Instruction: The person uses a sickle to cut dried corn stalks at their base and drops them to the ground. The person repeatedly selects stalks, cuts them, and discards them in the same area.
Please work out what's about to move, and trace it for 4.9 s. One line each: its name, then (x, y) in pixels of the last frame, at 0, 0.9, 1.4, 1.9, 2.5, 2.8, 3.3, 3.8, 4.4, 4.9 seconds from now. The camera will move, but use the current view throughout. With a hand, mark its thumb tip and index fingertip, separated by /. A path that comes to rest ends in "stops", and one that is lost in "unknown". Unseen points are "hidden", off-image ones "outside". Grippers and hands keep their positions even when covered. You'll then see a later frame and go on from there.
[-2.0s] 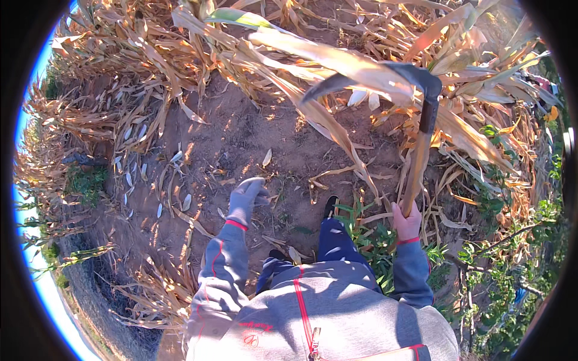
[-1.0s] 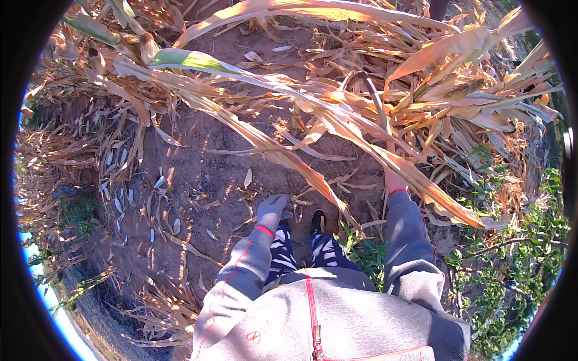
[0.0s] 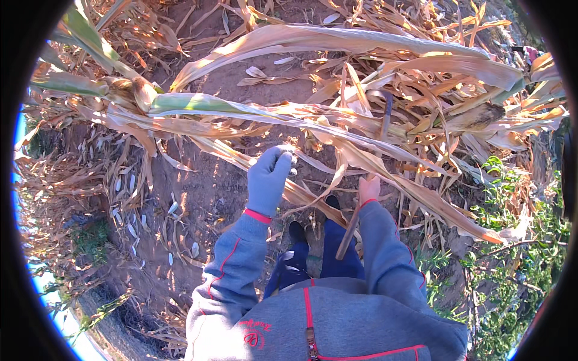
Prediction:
sickle with wooden handle: (384, 135) (386, 123) (368, 111) (354, 134) (342, 159) (355, 63) (356, 52) (374, 46) (434, 209) (417, 224)
bunch of dried corn stalks: hidden (345, 76) (345, 76) (265, 80) (324, 80) (371, 85) (398, 124) (381, 106) (385, 117) (378, 242)
corn ear in pale husk: hidden (345, 73) (345, 73) hidden hidden hidden hidden (321, 122) (330, 152) (329, 208)
left hand: (287, 157)/(290, 151) (293, 100)/(293, 107) (268, 99)/(263, 96) (275, 112)/(273, 104) (307, 107)/(302, 101) (331, 109)/(327, 104) (323, 118)/(317, 113) (322, 136)/(312, 120) (335, 165)/(331, 151) (317, 216)/(324, 198)
right hand: (360, 176)/(366, 177) (381, 172)/(383, 170) (385, 175)/(388, 169) (380, 217)/(380, 211) (323, 104)/(339, 97) (333, 108)/(335, 102) (351, 137)/(346, 128) (358, 115)/(358, 107) (411, 277)/(419, 270) (394, 297)/(396, 293)

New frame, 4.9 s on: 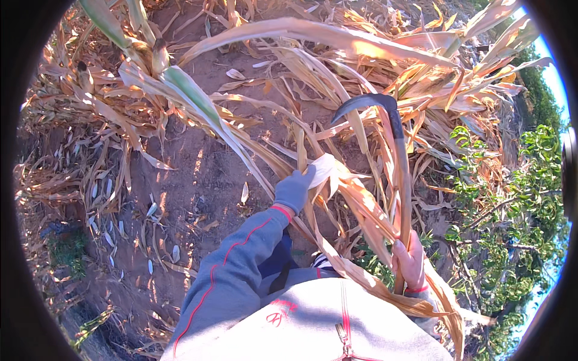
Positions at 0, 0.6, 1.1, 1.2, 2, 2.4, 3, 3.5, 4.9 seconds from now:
sickle with wooden handle: (402, 167) (340, 197) (381, 262) (391, 264) (400, 214) (413, 202) (457, 204) (466, 136) (433, 121)
bunch of dried corn stalks: (366, 208) (327, 212) (355, 252) (358, 255) (346, 185) stops
corn ear in pale husk: (318, 171) (313, 179) (346, 249) (353, 250) (157, 270) (251, 260) hidden hidden hidden
corn ear in pale husk: hidden (435, 90) (435, 90) (435, 90) (435, 90) (435, 90) (435, 90) (435, 90) (400, 116)
left hand: (306, 185)/(312, 166) (296, 187)/(306, 175) (330, 249)/(339, 240) (335, 254)/(346, 243) (169, 271)/(162, 269) (250, 260)/(248, 262) (88, 182)/(96, 172) (417, 98)/(405, 116) (391, 125)/(388, 139)
right hand: (397, 242)/(398, 238) (357, 239)/(357, 244) (392, 301)/(393, 300) (404, 309)/(404, 308) (400, 256)/(402, 257) (402, 247)/(404, 249) (430, 257)/(433, 252) (462, 193)/(467, 186) (426, 162)/(427, 161)

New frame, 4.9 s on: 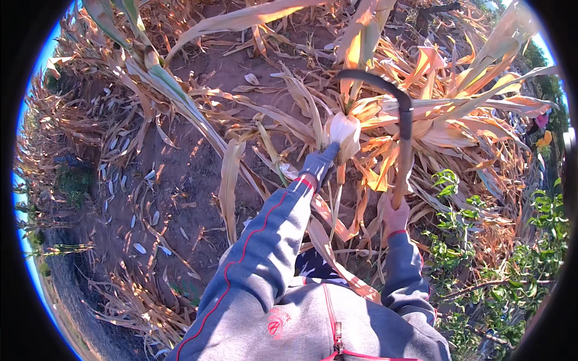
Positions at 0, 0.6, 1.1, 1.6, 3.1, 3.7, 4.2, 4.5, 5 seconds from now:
sickle with wooden handle: (405, 153) (375, 194) (377, 202) (366, 246) (458, 285) (435, 229) (447, 226) (520, 172) (494, 146)
corn ear in pale husk: (344, 135) (337, 155) (338, 170) (305, 145) hidden hidden hidden hidden hidden
plump corn ear in pale husk: hidden hidden hidden hidden hidden (423, 150) (390, 153) (381, 154) (385, 157)
left hand: (336, 146)/(334, 162) (329, 158)/(334, 175) (331, 167)/(335, 185) (304, 155)/(309, 170) (244, 196)/(254, 197) (429, 144)/(418, 163) (388, 170)/(382, 170) (373, 171)/(368, 178) (373, 170)/(372, 179)
right hand: (383, 202)/(387, 202) (367, 232)/(373, 229) (364, 242)/(369, 239) (361, 287)/(367, 286) (404, 293)/(398, 300) (423, 267)/(426, 270) (419, 254)/(423, 259) (452, 196)/(453, 202) (436, 190)/(437, 198)

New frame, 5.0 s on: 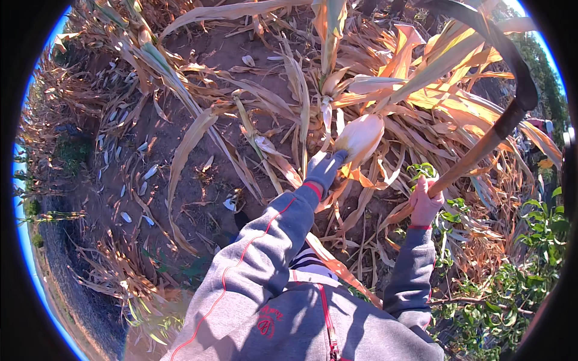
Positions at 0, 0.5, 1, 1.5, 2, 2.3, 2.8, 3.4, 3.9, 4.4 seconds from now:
sickle with wooden handle: (488, 144) (510, 145) (384, 226) (370, 180) (318, 160) (325, 145) (302, 124) (241, 71) (181, 48) (216, 101)
plump corn ear in pale husk: (359, 140) (361, 143) (310, 201) (179, 192) hidden hidden hidden hidden hidden hidden
slender corn ear in white husk: hidden hidden hidden hidden hidden hidden (136, 32) (119, 59) (165, 80) (165, 119)
left hand: (344, 152)/(344, 161) (339, 152)/(337, 164) (298, 201)/(296, 208) (161, 184)/(162, 190) (117, 115)/(126, 119) (132, 113)/(139, 114) (148, 29)/(139, 28) (121, 66)/(122, 64) (156, 95)/(160, 104) (156, 114)/(160, 121)
right hand: (415, 184)/(416, 193) (418, 180)/(418, 190) (373, 270)/(378, 271) (364, 234)/(369, 238) (313, 221)/(319, 221) (295, 203)/(301, 204) (285, 189)/(291, 188) (215, 125)/(219, 129) (177, 88)/(184, 87) (225, 130)/(237, 128)

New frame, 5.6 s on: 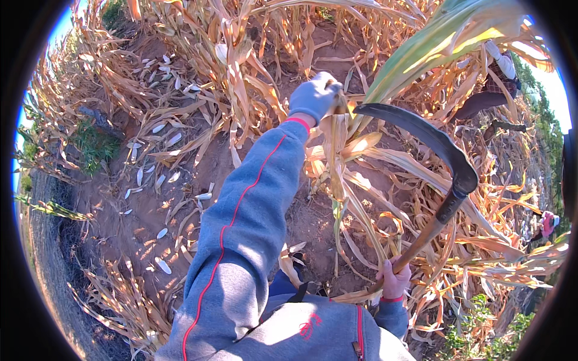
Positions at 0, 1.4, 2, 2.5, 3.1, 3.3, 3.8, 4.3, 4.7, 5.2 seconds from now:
sickle with wooden handle: (433, 227) (383, 209) (494, 329) (456, 358) outside outside outside (415, 295) (403, 278) (371, 270)
bunch of dried corn stalks: (392, 291) (392, 291) (392, 291) (392, 291) (392, 291) (351, 303) (463, 250) (416, 196) (416, 214) (396, 225)
corn ear with brown silk: (335, 122) (188, 181) hidden hidden hidden hidden hidden hidden hidden hidden
left hand: (337, 90)/(330, 88) (165, 172)/(168, 177) (317, 231)/(317, 236) (399, 307)/(416, 287) (381, 302)/(386, 301) (361, 299)/(361, 297) (459, 267)/(459, 258) (435, 192)/(434, 189) (435, 203)/(431, 206) (407, 209)/(403, 219)
right hand: (387, 260)/(390, 265) (371, 261)/(377, 261) (448, 321)/(444, 323) outside outside outside outside (386, 334)/(387, 332) (385, 303)/(389, 298) (358, 291)/(361, 282)

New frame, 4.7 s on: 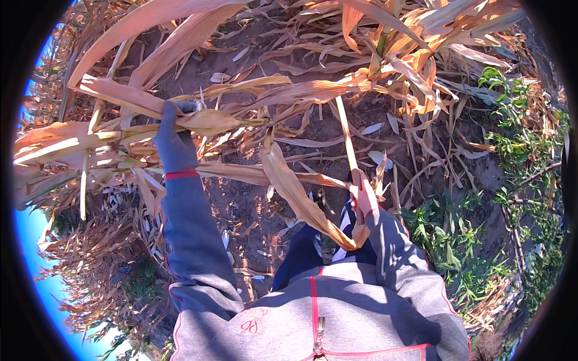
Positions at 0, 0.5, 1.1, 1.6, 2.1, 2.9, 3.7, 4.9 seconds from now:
sickle with wooden handle: (348, 140) (310, 163) (400, 151) (367, 135) (417, 164) (403, 132) (396, 134) (427, 174)
bunch of dried corn stalks: (194, 122) (189, 160) (347, 34) (376, 33) (423, 34) (441, 24) (431, 30) (497, 18)
left hand: (170, 105)/(179, 106) (155, 155)/(173, 157) (348, 21)/(337, 10) (374, 7)/(363, 1) (416, 3)/outside outside (424, 4)/outside (500, 56)/(494, 41)
right hand: (351, 186)/(356, 174) (315, 196)/(315, 182) (380, 183)/(384, 174) (354, 166)/(357, 153) (387, 189)/(394, 178) (385, 161)/(386, 148) (381, 159)/(383, 149) (411, 200)/(413, 194)

